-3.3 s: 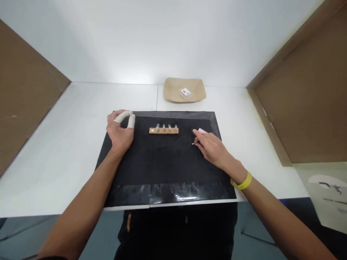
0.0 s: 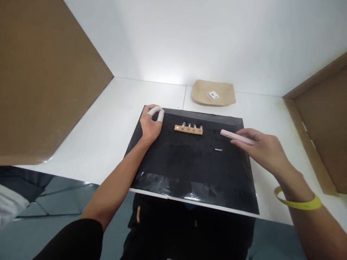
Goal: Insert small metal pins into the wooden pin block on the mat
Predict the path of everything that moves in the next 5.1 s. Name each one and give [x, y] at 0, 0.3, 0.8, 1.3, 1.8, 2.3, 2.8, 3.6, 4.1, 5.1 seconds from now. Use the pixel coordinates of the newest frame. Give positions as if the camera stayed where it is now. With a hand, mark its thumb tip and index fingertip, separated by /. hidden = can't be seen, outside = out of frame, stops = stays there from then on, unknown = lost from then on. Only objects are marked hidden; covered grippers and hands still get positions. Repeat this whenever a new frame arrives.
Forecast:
pink pen-shaped tool: [238, 138] [239, 134] [250, 130] [233, 142] [228, 162] [265, 176] [258, 176] [251, 176] [257, 180] [246, 192]
left hand: [161, 111]/[163, 110] [161, 111]/[163, 111] [161, 112]/[163, 110] [161, 112]/[163, 111] [158, 117]/[160, 117] [203, 167]/[210, 163] [212, 172]/[220, 168] [213, 172]/[217, 169] [212, 173]/[215, 171] [215, 174]/[220, 170]
right hand: [232, 141]/[236, 137] [233, 134]/[240, 133] [244, 128]/[248, 131] [232, 140]/[227, 138] [225, 164]/[223, 154] [242, 178]/[255, 166] unknown

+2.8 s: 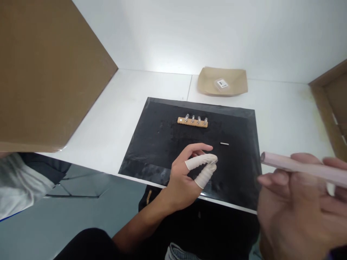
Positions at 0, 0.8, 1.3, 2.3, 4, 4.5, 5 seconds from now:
pink pen-shaped tool: [268, 173] [259, 172] [266, 178] [249, 189] hidden [247, 178] [238, 175]
left hand: [214, 166]/[223, 162] [216, 167]/[220, 164] [214, 167]/[218, 166] [219, 169]/[224, 165] outside [222, 173]/[227, 169] [206, 170]/[210, 168]

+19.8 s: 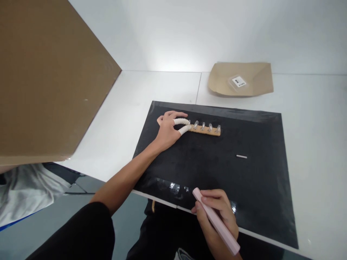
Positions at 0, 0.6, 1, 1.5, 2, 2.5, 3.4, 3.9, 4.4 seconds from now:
pink pen-shaped tool: [216, 220] [212, 220] [211, 219] [224, 209] [200, 189] [201, 192] [198, 191] [204, 193] [202, 193]
left hand: [189, 127]/[189, 126] [187, 130]/[188, 127] [188, 129]/[189, 126] [191, 139]/[191, 123] [195, 148]/[186, 102] [196, 148]/[188, 103] [194, 142]/[186, 101] [193, 136]/[192, 121] [193, 130]/[193, 127]
right hand: [200, 205]/[200, 204] [198, 204]/[197, 202] [197, 202]/[197, 201] [203, 198]/[205, 199] [190, 205]/[188, 195] [196, 215]/[187, 198] [192, 215]/[182, 195] [201, 218]/[184, 192] [200, 219]/[182, 193]

